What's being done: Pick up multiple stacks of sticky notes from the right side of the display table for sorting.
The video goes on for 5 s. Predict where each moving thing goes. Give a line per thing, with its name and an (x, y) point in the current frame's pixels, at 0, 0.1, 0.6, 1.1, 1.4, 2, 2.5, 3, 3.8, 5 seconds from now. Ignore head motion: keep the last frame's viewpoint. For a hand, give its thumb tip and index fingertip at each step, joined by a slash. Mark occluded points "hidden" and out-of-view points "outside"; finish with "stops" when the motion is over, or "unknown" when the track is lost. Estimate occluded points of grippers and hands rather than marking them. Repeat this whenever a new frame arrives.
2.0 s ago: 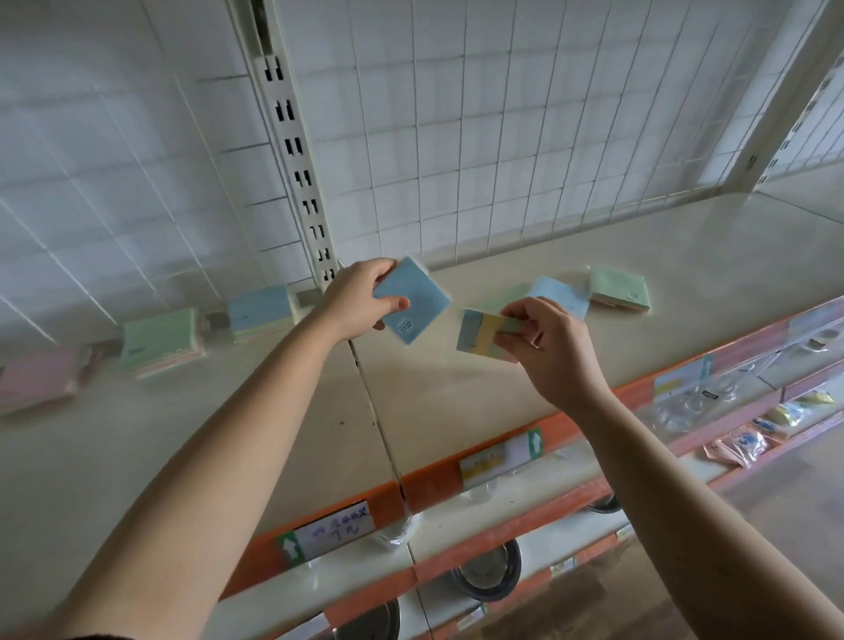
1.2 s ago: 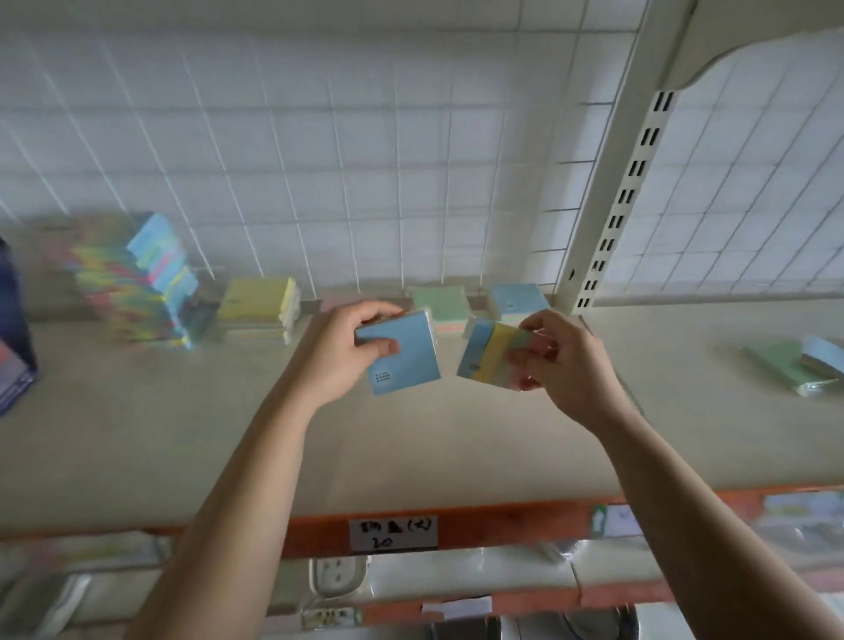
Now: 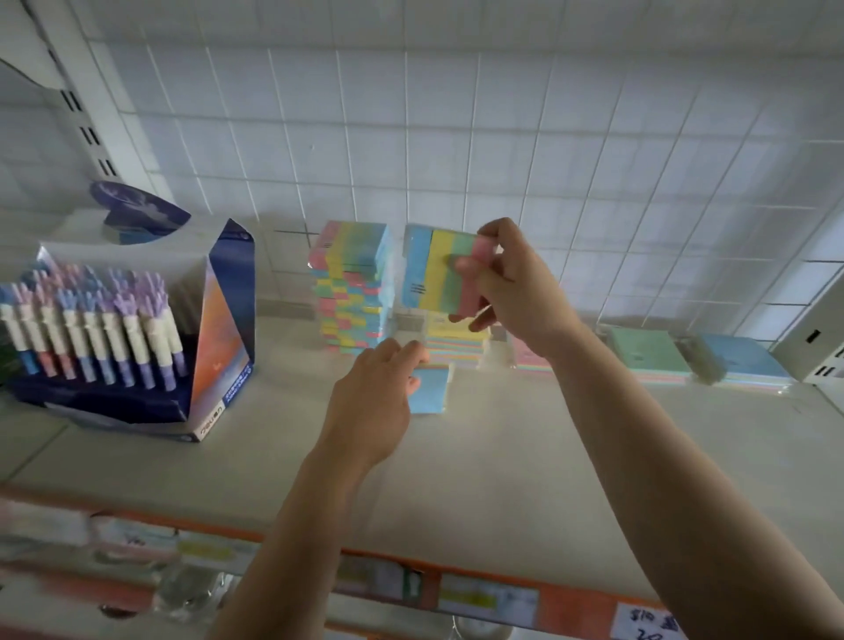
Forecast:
blue sticky note pad: (426, 389) (421, 390) (420, 389) (418, 389) (420, 388) (415, 388) (466, 372) (568, 351) (752, 356) (756, 353)
multicolor striped sticky note pad: (446, 271) (416, 258) (357, 229) (354, 240) (347, 237) stops
left hand: (410, 375)/(421, 358) (404, 378)/(415, 361) (404, 372)/(411, 355) (403, 375)/(411, 358) (402, 376)/(411, 359) (391, 394)/(409, 364) (445, 380)/(457, 346) (552, 354)/(566, 326) (745, 355)/(752, 329) (758, 374)/(740, 350)
right hand: (458, 261)/(477, 252) (423, 257)/(444, 242) (380, 236)/(387, 208) (373, 244)/(371, 242) (366, 247)/(367, 246) (377, 268)/(376, 238) (518, 354)/(511, 348) (631, 416)/(623, 406) outside outside

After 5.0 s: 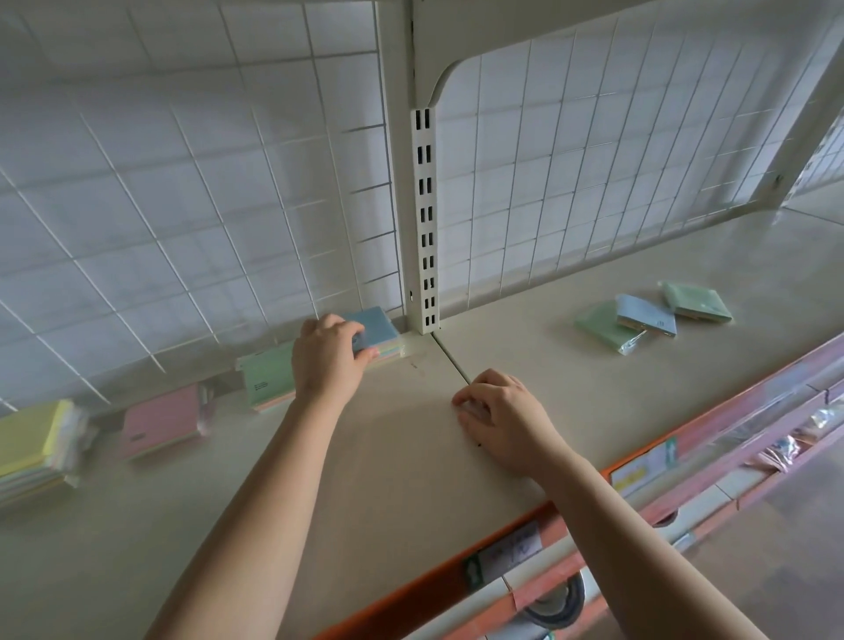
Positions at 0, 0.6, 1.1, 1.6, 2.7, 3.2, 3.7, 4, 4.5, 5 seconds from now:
blue sticky note pad: (646, 314) (646, 314) (646, 314) (639, 310) (534, 325) (420, 334) (365, 331) (365, 332) (360, 331) (357, 327)
green sticky note pad: (611, 329) (611, 329) (611, 329) (606, 326) (474, 347) (361, 396) (314, 419) (311, 422) (299, 426) (259, 407)
left hand: (373, 350)/(358, 333) (501, 337)/(487, 319) (592, 337)/(565, 318) (632, 336)/(589, 323) (481, 356)/(475, 309) (361, 408)/(348, 364) (313, 431)/(296, 385) (312, 434)/(294, 392) (300, 439)/(283, 399) (267, 421)/(229, 407)
right hand: (461, 411)/(453, 405) (549, 379)/(539, 370) (655, 317)/(643, 318) (639, 317)/(650, 302) (541, 314)/(540, 316) (435, 339)/(432, 324) (383, 337)/(385, 326) (378, 335)/(399, 312) (372, 348)/(370, 328) (376, 353)/(376, 325)

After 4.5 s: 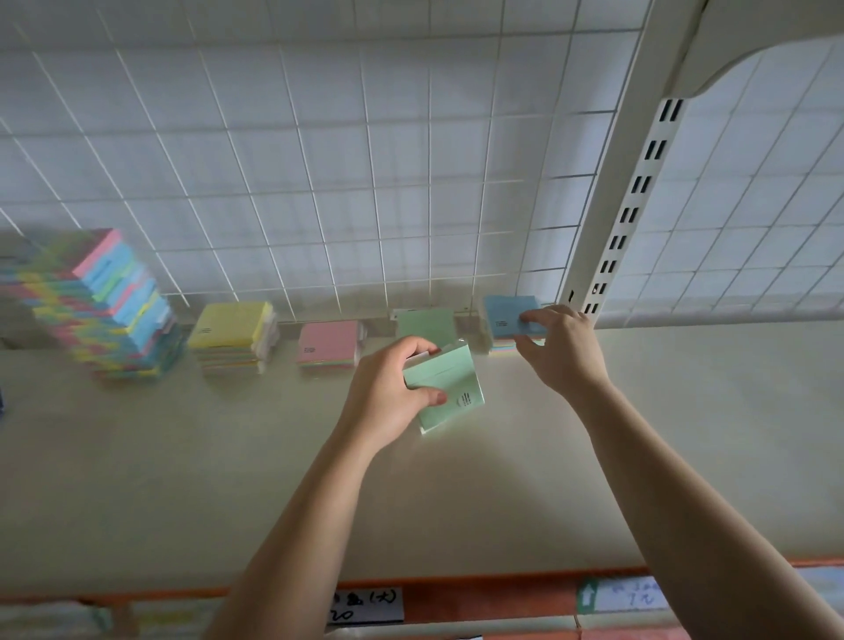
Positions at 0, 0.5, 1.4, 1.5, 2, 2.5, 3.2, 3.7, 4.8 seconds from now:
green sticky note pad: (446, 387) (415, 358) (431, 324) (434, 325) (435, 325) (431, 322) (418, 325) stops
left hand: (445, 399)/(440, 358) (421, 373)/(392, 350) (419, 322)/(426, 308) (422, 323)/(426, 311) (439, 337)/(419, 322) (418, 347)/(418, 324) (583, 372)/(578, 355) (752, 411)/(749, 391) (786, 409)/(780, 393)
right hand: (521, 337)/(523, 317) (525, 343)/(531, 315) (519, 403)/(525, 384) (520, 402)/(524, 384) (523, 400)/(525, 386) (522, 402)/(523, 388) (656, 407)/(655, 388) (841, 427)/(835, 418) outside

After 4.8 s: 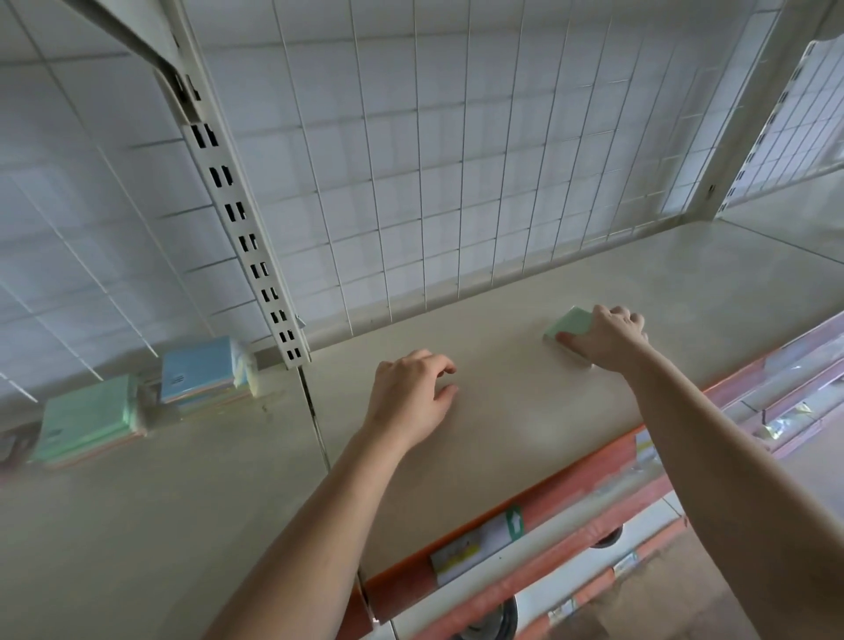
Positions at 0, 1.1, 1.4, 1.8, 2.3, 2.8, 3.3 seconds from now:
green sticky note pad: (576, 327) (183, 426) (76, 425) (71, 408) (79, 404) (63, 414) (63, 412)
left hand: (455, 383)/(454, 369) (87, 494)/(89, 469) outside outside outside outside outside
right hand: (555, 333)/(598, 318) (194, 400)/(185, 399) (90, 427)/(97, 404) (89, 413)/(103, 392) (89, 407)/(118, 392) (56, 444)/(94, 415) (58, 442)/(85, 413)

